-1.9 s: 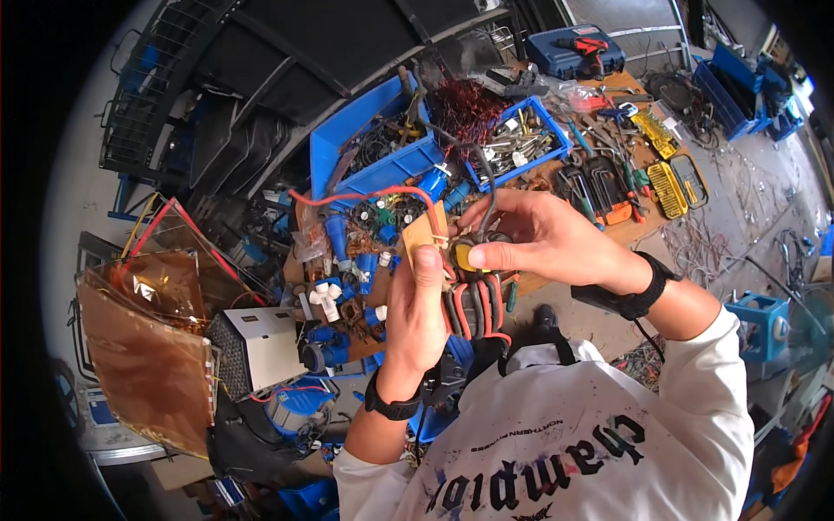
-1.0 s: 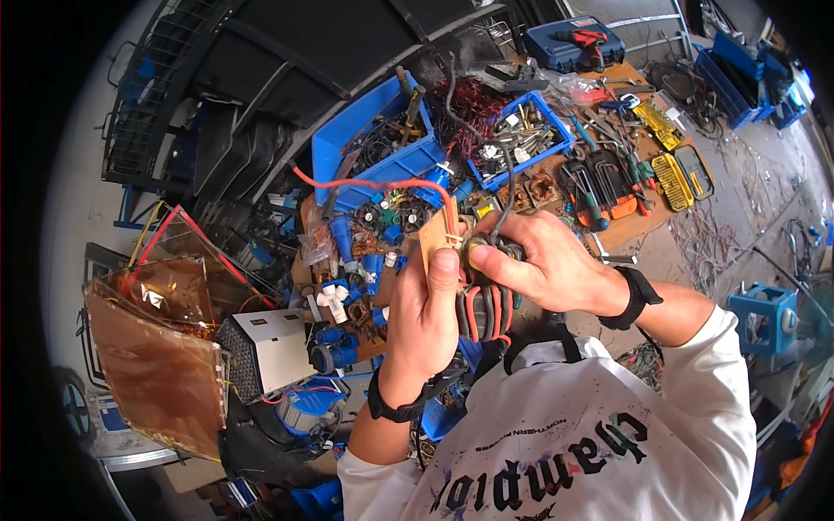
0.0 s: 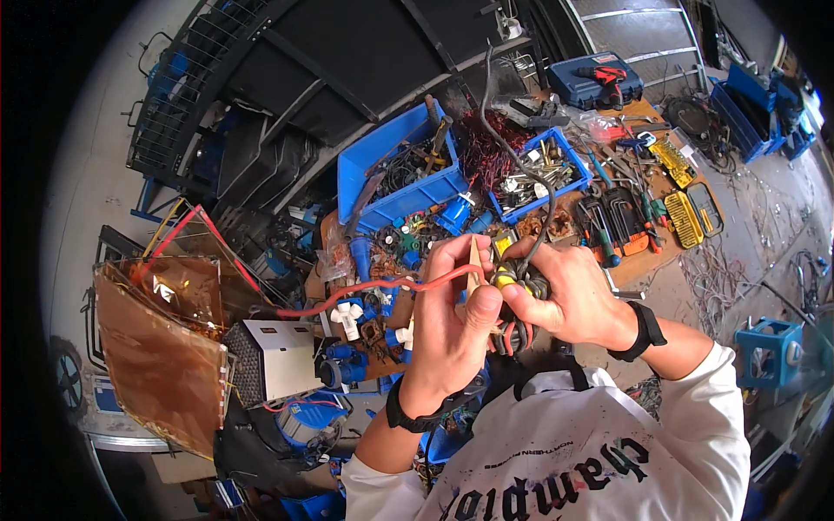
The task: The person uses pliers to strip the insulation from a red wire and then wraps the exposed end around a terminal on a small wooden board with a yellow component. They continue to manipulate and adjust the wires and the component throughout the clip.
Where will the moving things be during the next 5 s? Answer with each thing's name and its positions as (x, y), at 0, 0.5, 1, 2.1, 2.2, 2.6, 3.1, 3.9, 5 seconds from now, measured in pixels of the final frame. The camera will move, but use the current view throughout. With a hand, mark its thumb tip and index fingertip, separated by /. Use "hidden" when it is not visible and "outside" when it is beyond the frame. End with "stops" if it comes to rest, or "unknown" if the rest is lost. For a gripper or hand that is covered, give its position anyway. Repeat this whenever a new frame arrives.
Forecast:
tan board with yellow coils and red and black wires: (503, 293) (501, 290) (491, 276) (488, 279) (488, 280) (492, 281) (495, 283) (488, 294) (495, 300)
left hand: (497, 296)/(481, 241) (547, 339)/(473, 247) (517, 286)/(464, 236) (447, 263)/(471, 246) (448, 266)/(469, 245) (457, 275)/(472, 249) (463, 275)/(474, 249) (442, 305)/(468, 253) (441, 290)/(485, 252)
right hand: (501, 295)/(514, 258) (498, 280)/(505, 250) (478, 257)/(519, 272) (500, 289)/(489, 250) (499, 287)/(491, 251) (500, 279)/(500, 253) (502, 270)/(501, 258) (515, 305)/(504, 252) (518, 294)/(512, 264)

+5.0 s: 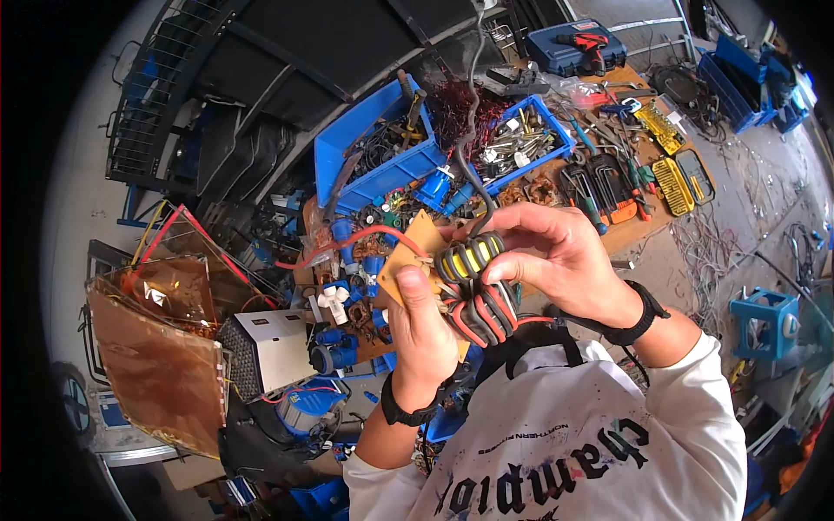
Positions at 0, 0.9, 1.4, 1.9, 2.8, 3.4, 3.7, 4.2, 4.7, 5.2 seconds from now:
tan board with yellow coils and red and black wires: (460, 277) (464, 295) (457, 310) (452, 313) (444, 311) (442, 302) (444, 294) (447, 294) (456, 289) (451, 279)
left hand: (397, 271)/(450, 226) (430, 322)/(433, 249) (443, 354)/(423, 262) (421, 319)/(428, 257) (385, 309)/(421, 250) (363, 305)/(422, 245) (360, 287)/(422, 240) (380, 286)/(422, 243) (394, 282)/(441, 238) (410, 279)/(425, 228)
right hand: (485, 270)/(478, 238) (498, 330)/(494, 217) (471, 357)/(469, 251) (482, 306)/(477, 291) (457, 348)/(432, 275) (449, 320)/(449, 276) (441, 310)/(451, 267) (464, 319)/(445, 249) (486, 310)/(471, 259) (477, 298)/(461, 250)

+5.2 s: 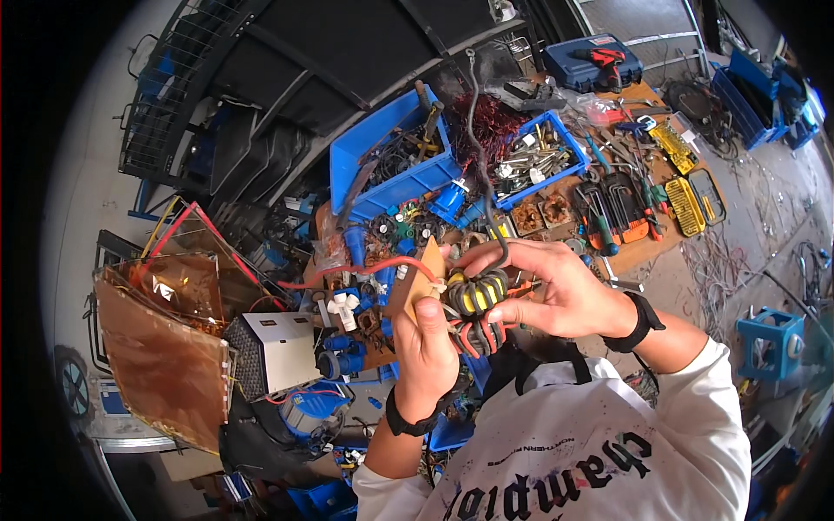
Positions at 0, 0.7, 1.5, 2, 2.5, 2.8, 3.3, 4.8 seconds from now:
tan board with yellow coils and red and black wires: (467, 302) (465, 298) (384, 320) (368, 321) (374, 326) (378, 324) (388, 326) (370, 352)
left hand: (427, 303)/(442, 249) (435, 284)/(449, 266) (343, 299)/(379, 281) (332, 302)/(366, 284) (340, 304)/(374, 290) (336, 305)/(375, 290) (342, 306)/(381, 301) (330, 326)/(372, 308)
right hand: (491, 322)/(477, 274) (470, 318)/(467, 270) (386, 328)/(391, 267) (366, 329)/(394, 284) (370, 308)/(385, 289) (372, 297)/(396, 301) (384, 294)/(406, 296) (396, 328)/(395, 315)

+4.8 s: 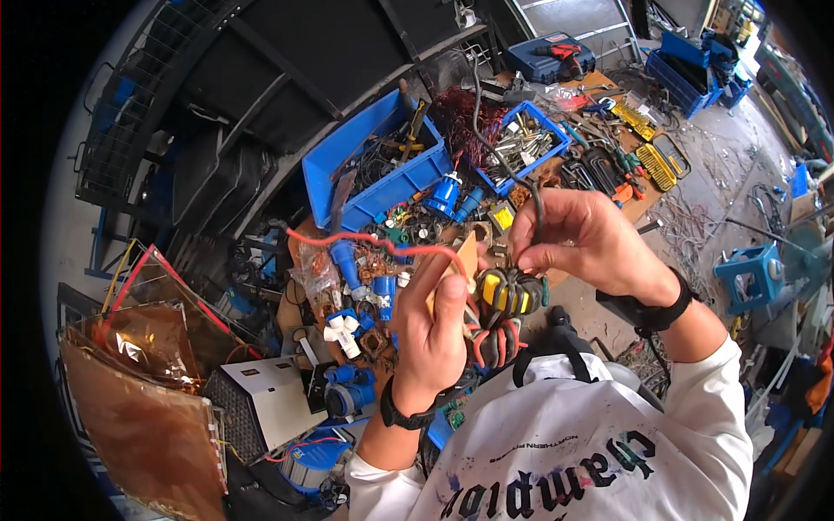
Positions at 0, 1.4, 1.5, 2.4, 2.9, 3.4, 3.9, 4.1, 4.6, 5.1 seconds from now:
tan board with yellow coils and red and black wires: (494, 302) (518, 319) (520, 322) (532, 326) (543, 320) (545, 322) (537, 309) stops
left hand: (449, 271)/(476, 254) (493, 287)/(498, 269) (494, 287)/(503, 271) (521, 285)/(515, 281) (542, 314)/(521, 277) (544, 309)/(525, 274) (524, 304)/(516, 269) (533, 296)/(518, 267) (541, 294)/(516, 265) (535, 296)/(512, 261)
right hand: (521, 262)/(520, 245) (549, 263)/(553, 222) (545, 256)/(540, 222) (560, 293)/(557, 284) (538, 292)/(534, 282) (530, 302)/(533, 288) (529, 279)/(526, 269) (529, 291)/(528, 272) (528, 295)/(528, 279) (530, 282)/(525, 273)

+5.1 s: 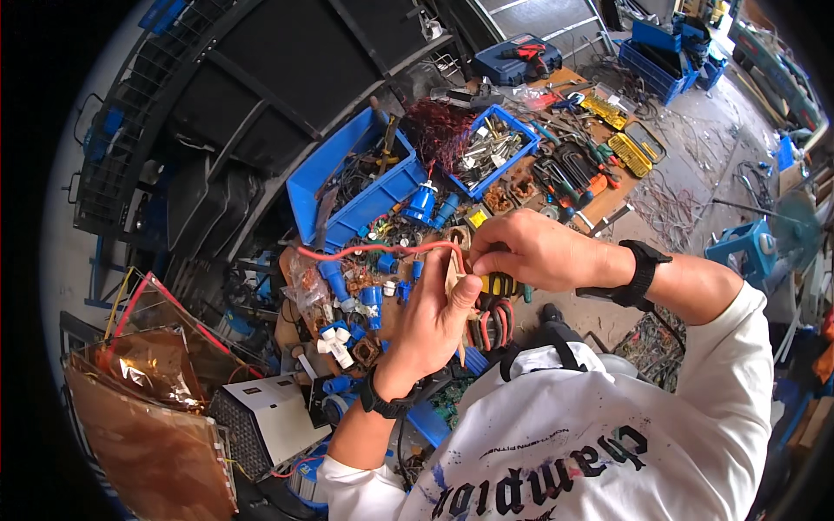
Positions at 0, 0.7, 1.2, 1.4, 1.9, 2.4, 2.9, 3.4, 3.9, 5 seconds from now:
tan board with yellow coils and red and black wires: (489, 293) (471, 287) (471, 296) (472, 299) (475, 299) (479, 301) (467, 297) (466, 309) stops
left hand: (475, 280)/(463, 253) (427, 269)/(439, 244) (431, 292)/(446, 249) (432, 288)/(447, 245) (448, 277)/(459, 250) (457, 277)/(460, 249) (426, 291)/(440, 247) (413, 292)/(447, 257) (427, 299)/(445, 257) (441, 281)/(455, 272)
right hand: (481, 271)/(478, 263) (508, 262)/(501, 244) (515, 275)/(500, 259) (526, 277)/(504, 260) (524, 280)/(509, 262) (520, 291)/(511, 275) (525, 266)/(517, 253) (501, 275)/(498, 267) (510, 274)/(504, 260) (496, 285)/(489, 277)

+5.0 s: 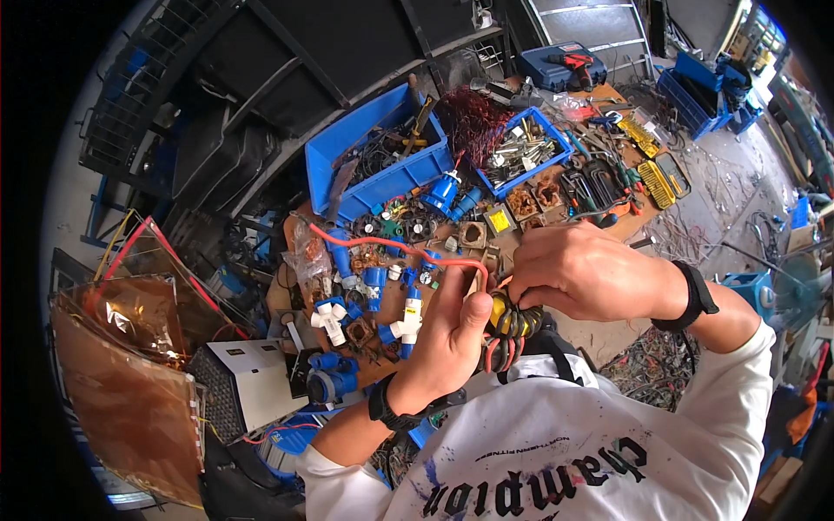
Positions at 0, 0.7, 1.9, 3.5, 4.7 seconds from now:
tan board with yellow coils and red and black wires: (504, 323) (506, 310) (520, 313) (604, 277) (640, 260)
left hand: (483, 294)/(489, 281) (482, 288)/(487, 267) (503, 298)/(498, 261) (614, 248)/(567, 229) (675, 266)/(591, 216)
right hand: (533, 305)/(527, 296) (549, 273)/(538, 262) (555, 290)/(549, 281) (610, 254)/(606, 248) (644, 239)/(641, 229)

